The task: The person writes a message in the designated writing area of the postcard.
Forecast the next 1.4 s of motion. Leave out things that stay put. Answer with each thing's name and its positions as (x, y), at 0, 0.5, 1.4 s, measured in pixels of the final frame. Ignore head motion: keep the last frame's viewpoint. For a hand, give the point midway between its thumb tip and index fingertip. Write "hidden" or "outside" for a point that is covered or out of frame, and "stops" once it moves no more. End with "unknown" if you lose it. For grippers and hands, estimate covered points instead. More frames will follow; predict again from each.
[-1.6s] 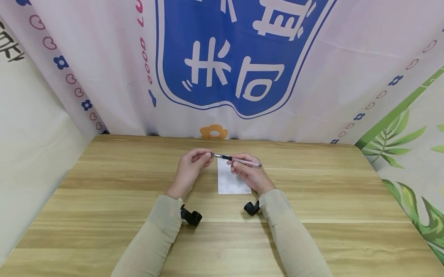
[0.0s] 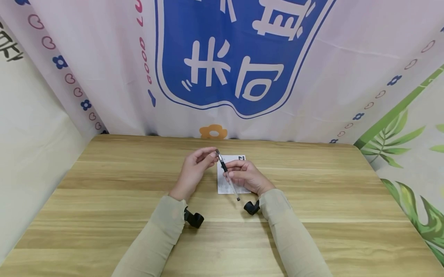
clear pen with black grip: (228, 176) (233, 167) (251, 166)
left hand: (207, 151) (206, 153) (200, 156)
right hand: (217, 170) (224, 163) (239, 161)

